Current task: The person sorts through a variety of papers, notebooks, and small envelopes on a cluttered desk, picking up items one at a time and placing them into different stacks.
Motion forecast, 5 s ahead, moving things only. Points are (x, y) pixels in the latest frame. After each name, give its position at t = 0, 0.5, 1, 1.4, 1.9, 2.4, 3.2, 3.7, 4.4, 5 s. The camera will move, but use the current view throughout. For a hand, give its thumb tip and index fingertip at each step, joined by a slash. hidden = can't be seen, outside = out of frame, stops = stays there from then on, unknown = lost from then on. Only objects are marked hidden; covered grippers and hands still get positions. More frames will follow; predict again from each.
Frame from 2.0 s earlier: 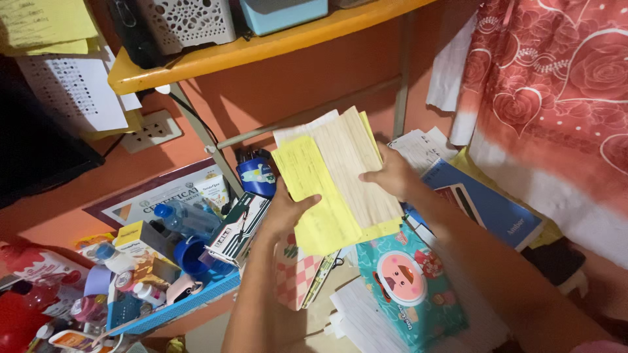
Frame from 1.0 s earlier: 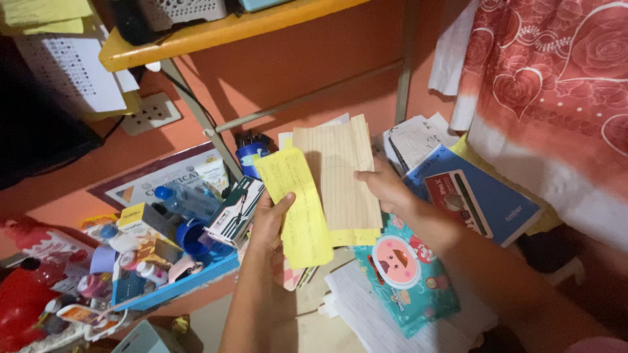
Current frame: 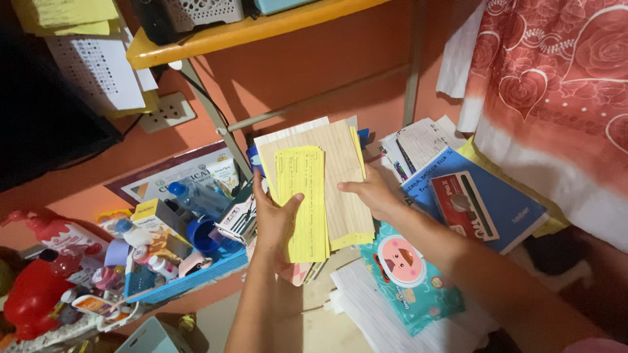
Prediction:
stack of yellow and beige papers: (316, 188) (305, 186) (298, 220) (306, 232) (300, 241) (282, 250) (282, 224) (307, 247) (300, 231) (298, 206)
lined paper with blue drawing: hidden (378, 165) (362, 178) (370, 197) (378, 164) (334, 201) (296, 240) (294, 236) (289, 227) (283, 211)
pink STENO notebook: hidden (369, 154) (360, 164) (363, 173) (390, 110) (334, 117) (320, 166) (371, 193) (350, 162) (350, 162)
left hand: (299, 194)/(270, 168) (284, 185)/(278, 169) (273, 207)/(269, 196) (283, 221)/(278, 210) (277, 225)/(262, 215) (281, 179)/(290, 185) (279, 222)/(282, 224) (264, 217)/(266, 218) (270, 223)/(271, 214) (267, 227)/(266, 210)
right hand: (340, 187)/(339, 167) (325, 179)/(322, 169) (377, 189)/(382, 167) (382, 197)/(391, 176) (399, 156)/(414, 140) (369, 171)/(372, 164) (360, 163)/(352, 176) (369, 199)/(372, 202) (315, 229)/(314, 215) (307, 219)/(307, 202)

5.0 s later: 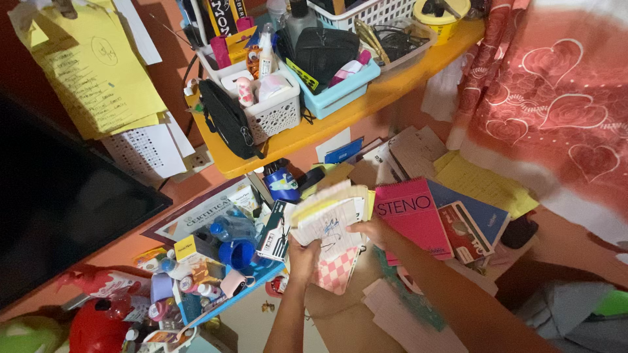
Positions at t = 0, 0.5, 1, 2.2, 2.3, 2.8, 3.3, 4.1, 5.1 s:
stack of yellow and beige papers: (332, 214) (330, 222) (322, 217) (400, 282) (400, 284) (407, 289) stops
lined paper with blue drawing: (330, 227) (335, 227) (322, 224) (391, 284) (390, 285) (397, 295) stops
pink checkered notebook bundle: (336, 269) (336, 269) (336, 269) (335, 232) (334, 234) (337, 233) (342, 240) (326, 231) (355, 218)
flat black pouch: hidden hidden hidden hidden hidden hidden hidden (328, 266) (347, 266)
left hand: (318, 241)/(313, 227) (311, 244)/(306, 229) (316, 243)/(303, 232) (313, 242)/(300, 224) (315, 238)/(305, 218) (317, 236)/(303, 217) (326, 238)/(313, 233) (311, 246)/(304, 223) (353, 303)/(351, 284)
right hand: (348, 229)/(342, 213) (349, 221)/(342, 209) (349, 226)/(344, 210) (412, 266)/(427, 244) (409, 250)/(421, 230) (352, 239)/(347, 239) (348, 244)/(348, 239) (345, 235)/(342, 219) (356, 223)/(353, 216)

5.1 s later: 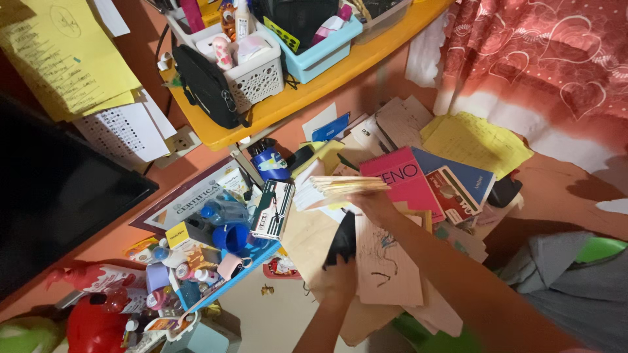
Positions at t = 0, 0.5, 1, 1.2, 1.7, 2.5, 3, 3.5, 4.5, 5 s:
pink STENO notebook: (402, 184) (402, 184) (402, 184) (402, 184) (402, 184) (394, 183) (357, 161) (344, 195) (352, 197) (352, 198)
pink checkered notebook bundle: (347, 189) (325, 218) (318, 226) (314, 229) (309, 228) (316, 229) (318, 229) (329, 231) (334, 233) (334, 236)
blue notebook: (459, 178) (459, 178) (459, 178) (459, 178) (459, 178) (459, 178) (459, 178) (459, 178) (429, 184) (407, 178)
flat black pouch: (342, 241) (329, 266) (338, 296) stops
left hand: (351, 279)/(348, 261) (361, 297)/(353, 289) (313, 256)/(288, 256) (308, 247)/(273, 229) (304, 225)/(284, 212) (298, 227)/(303, 223) (300, 227)/(302, 222) (310, 228)/(301, 217) (313, 227)/(315, 221) (312, 229)/(316, 223)
right hand: (350, 198)/(346, 191) (331, 226)/(326, 216) (331, 229)/(324, 218) (331, 235)/(327, 219) (329, 218)/(323, 205) (415, 190)/(421, 182) (378, 161)/(381, 152) (347, 198)/(339, 189) (449, 181)/(451, 171) (423, 167)/(420, 158)

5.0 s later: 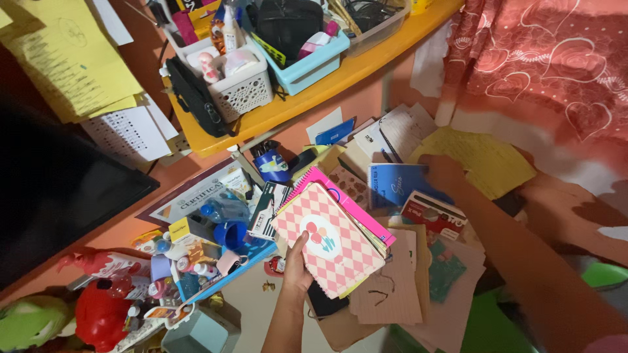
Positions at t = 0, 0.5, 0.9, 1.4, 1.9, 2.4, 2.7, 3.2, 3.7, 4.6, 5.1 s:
pink STENO notebook: (345, 204) (344, 207) (344, 208) (350, 213) (362, 224) (342, 252) (327, 259) (331, 255) (332, 232) (320, 220) hidden
pink checkered notebook bundle: (328, 239) (326, 244) (326, 246) (330, 254) (340, 262) (317, 282) (305, 292) (314, 287) (326, 271) (322, 271) (319, 267)
blue notebook: (402, 186) (393, 176) (378, 189) (367, 219) (369, 230) (361, 296) (357, 298) (351, 303) hidden hidden hidden
left hand: (305, 232)/(311, 226) (303, 236)/(309, 230) (302, 238)/(308, 230) (304, 242)/(312, 237) (319, 248)/(319, 238) (298, 264)/(305, 258) (286, 275)/(286, 267) (296, 271)/(294, 264) (308, 258)/(301, 258) (315, 256)/(282, 249) (356, 216)/(321, 204)
right hand: (424, 174)/(421, 164) (417, 165)/(413, 158) (404, 177)/(398, 169) (374, 217)/(366, 205) (375, 235)/(364, 227) (329, 280)/(328, 257) (318, 291)/(318, 267) (332, 289)/(325, 262) (341, 268)/(337, 256) (351, 238)/(360, 216) (391, 205)/(400, 183)

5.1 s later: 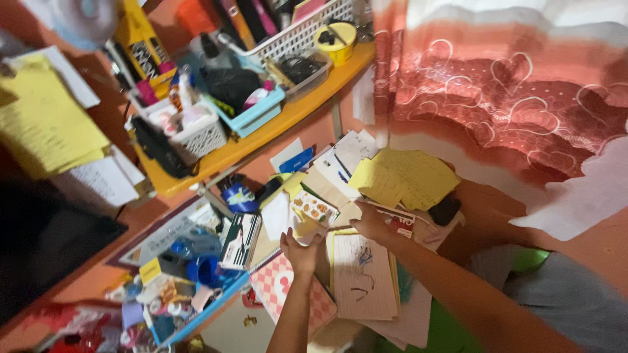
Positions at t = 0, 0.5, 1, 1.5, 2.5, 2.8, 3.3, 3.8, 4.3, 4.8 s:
white scribbled papers: (353, 155) (353, 155) (353, 155) (348, 160) (348, 160) (346, 161) (328, 189) (307, 227) (293, 277) (297, 286)
black notebook with purple lettering: hidden hidden hidden hidden hidden hidden (343, 224) (333, 258) (300, 292) (291, 304)
small yellow sheet: (375, 182) (375, 178) (369, 175) (366, 177) (367, 175) (367, 177) (358, 186) (373, 218) stops
left hand: (319, 235)/(288, 229) (332, 207)/(307, 195) (346, 187)/(332, 183) (346, 181)/(346, 187) (351, 176)/(356, 180) (356, 178)/(363, 180) (327, 198)/(329, 199) (300, 235)/(301, 239) (283, 290)/(285, 284) (282, 295)/(278, 300)
right hand: (350, 221)/(356, 201) (355, 199)/(365, 179) (362, 185)/(374, 168) (360, 186)/(371, 170) (363, 195)/(373, 176) (363, 198)/(373, 177) (355, 205)/(362, 182) (327, 223)/(332, 200) (314, 258)/(318, 247) (314, 269)/(318, 262)

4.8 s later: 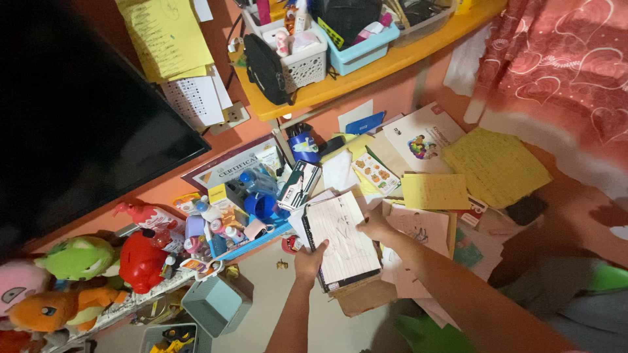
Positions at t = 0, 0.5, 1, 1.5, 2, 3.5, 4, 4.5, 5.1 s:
white scribbled papers: (341, 237) (349, 237) (348, 239) (343, 240) (343, 241) (396, 198) (409, 213) (393, 199) (372, 199)
black notebook with purple lettering: (330, 253) (326, 258) (327, 260) (324, 267) (321, 269) (333, 239) (337, 251) stops
left hand: (326, 242)/(319, 246) (318, 245)/(305, 242) (320, 247)/(312, 250) (315, 250)/(312, 250) (314, 252)/(308, 249) (315, 229)/(308, 224) (325, 248)/(299, 238) (345, 230)/(309, 213) (369, 209)/(359, 197)
right hand: (357, 228)/(362, 223) (363, 221)/(367, 216) (356, 229)/(367, 205) (355, 229)/(362, 220) (345, 235)/(349, 235) (405, 201)/(413, 188) (415, 215)/(428, 208) (406, 202)/(412, 189) (387, 198)/(382, 190)

